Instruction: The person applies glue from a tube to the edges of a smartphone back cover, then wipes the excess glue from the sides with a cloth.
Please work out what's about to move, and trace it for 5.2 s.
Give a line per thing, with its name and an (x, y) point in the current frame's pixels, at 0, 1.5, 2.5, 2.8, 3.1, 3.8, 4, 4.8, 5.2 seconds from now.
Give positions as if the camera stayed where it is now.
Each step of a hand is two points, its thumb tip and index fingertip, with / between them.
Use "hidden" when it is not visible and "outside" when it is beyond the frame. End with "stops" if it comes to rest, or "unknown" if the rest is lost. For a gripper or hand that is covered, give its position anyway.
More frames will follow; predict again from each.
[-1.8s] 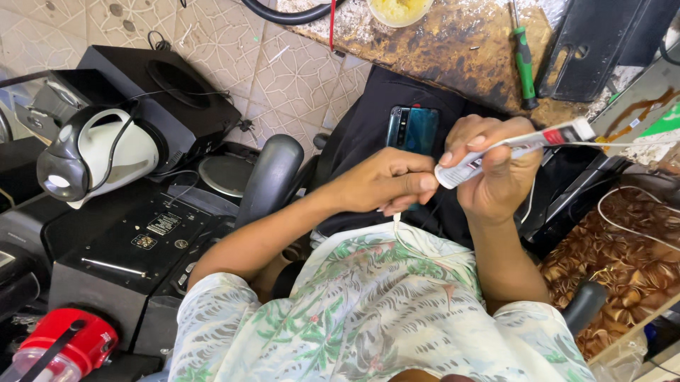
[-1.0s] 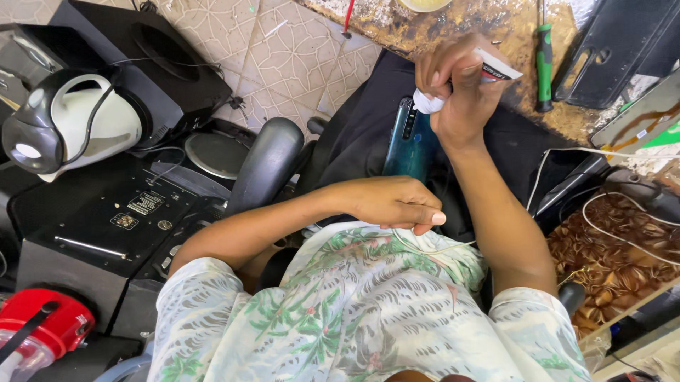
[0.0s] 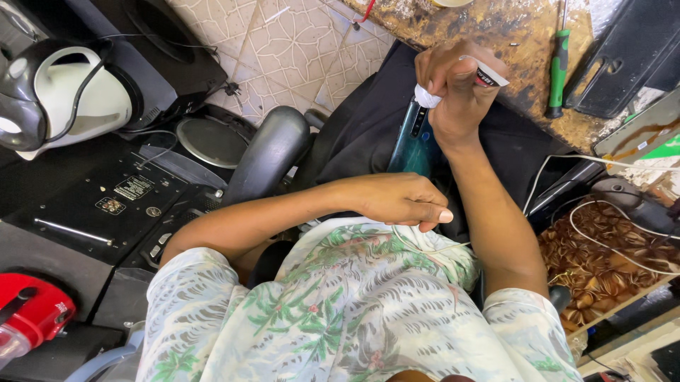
right hand: (464, 68)/(432, 89) (451, 65)/(432, 92) (468, 68)/(437, 88) (463, 68)/(435, 91) (462, 70)/(433, 90) (464, 72)/(434, 95) (464, 68)/(440, 92) (474, 74)/(441, 94) (461, 75)/(437, 96)

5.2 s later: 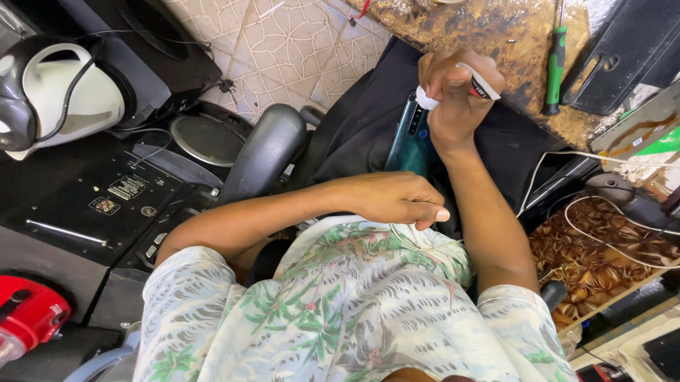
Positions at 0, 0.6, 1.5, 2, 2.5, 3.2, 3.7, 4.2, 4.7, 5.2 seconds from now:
glue tube: (465, 87) (468, 86) (592, 155) (590, 159) (590, 161) (578, 150) (585, 151) (584, 152) (543, 158) (557, 159)
left hand: (445, 216)/(417, 229) (446, 217)/(416, 229) (456, 172)/(472, 159) (455, 171)/(471, 158) (454, 171)/(470, 159) (455, 172)/(469, 163) (453, 172)/(467, 160) (453, 171)/(467, 160) (451, 168)/(458, 161) (454, 161)/(448, 174)
right hand: (460, 72)/(435, 93) (461, 74)/(436, 78) outside/(615, 135) (674, 144)/(603, 142) (669, 149)/(599, 146) (660, 128)/(593, 128) (666, 135)/(594, 134) (666, 137)/(594, 135) (605, 149)/(541, 142) (619, 155)/(557, 145)

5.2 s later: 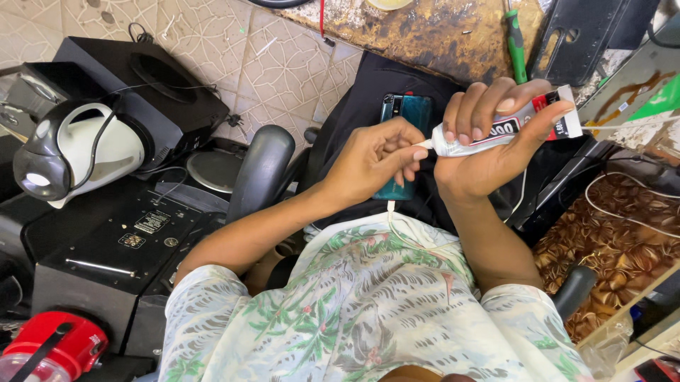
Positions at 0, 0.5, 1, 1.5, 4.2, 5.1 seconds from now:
glue tube: (504, 126) (492, 127) (496, 127) (495, 130) (582, 0) (582, 0)
teal smartphone: (407, 115) (407, 115) (407, 115) (407, 115) (407, 115) (394, 154)
left hand: (422, 148)/(421, 162) (418, 150)/(409, 131) (416, 142)/(416, 121) (421, 147)/(422, 123) (368, 105)/(371, 99) (389, 117)/(380, 106)

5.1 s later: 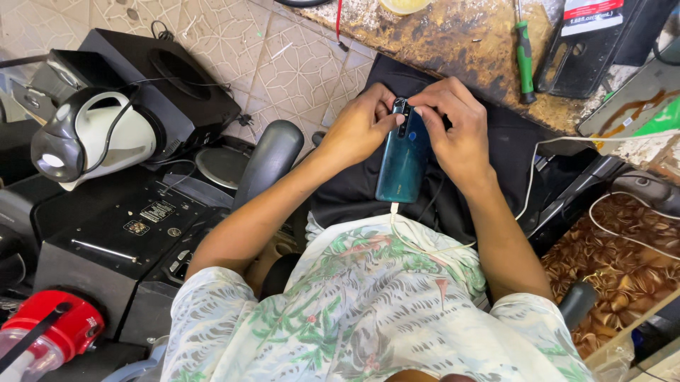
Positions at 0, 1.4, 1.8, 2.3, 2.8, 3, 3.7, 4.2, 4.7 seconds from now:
teal smartphone: (405, 152) (404, 154) (404, 154) (406, 155) (407, 155) (407, 155) (408, 159) (416, 160) (414, 160)
left hand: (401, 120)/(392, 109) (406, 121)/(401, 111) (408, 121)/(403, 111) (410, 124)/(404, 113) (409, 125)/(404, 115) (409, 127)/(404, 114) (409, 129)/(403, 118) stops
right hand: (419, 98)/(408, 99) (413, 100)/(408, 96) (416, 99)/(412, 89) (418, 99)/(418, 95) (416, 102)/(417, 99) (416, 103)/(416, 98) (411, 105)/(413, 101) (426, 100)/(421, 101) (421, 104)/(422, 104)

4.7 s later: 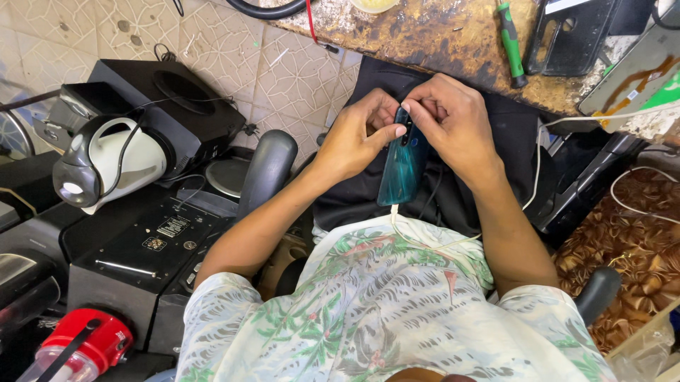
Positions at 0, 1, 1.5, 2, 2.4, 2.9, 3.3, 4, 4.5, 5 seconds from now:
teal smartphone: (404, 158) (404, 158) (404, 160) (403, 161) (404, 161) (403, 162) (404, 161) (419, 141) (421, 146) (419, 147)
left hand: (401, 128)/(397, 115) (401, 128)/(397, 117) (398, 126)/(396, 121) (398, 125)/(395, 122) (398, 129)/(397, 122) (397, 130)/(396, 122) (398, 131)/(397, 122) (395, 112)/(394, 102) (386, 110)/(392, 106) (388, 105)/(393, 107)
right hand: (406, 101)/(407, 100) (406, 103)/(410, 103) (404, 106)/(409, 106) (404, 108)/(409, 107) (406, 106)/(408, 106) (402, 107)/(406, 106) (404, 106)/(408, 103) (451, 136)/(441, 118) (429, 153)/(416, 140) (427, 153)/(414, 141)

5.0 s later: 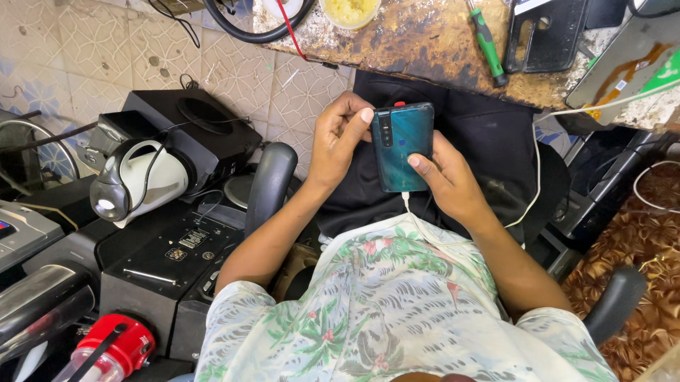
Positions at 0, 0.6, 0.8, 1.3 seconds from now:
left hand: (369, 109)/(377, 111) (370, 110)/(375, 112) (369, 108)/(374, 111) (345, 89)/(363, 100)

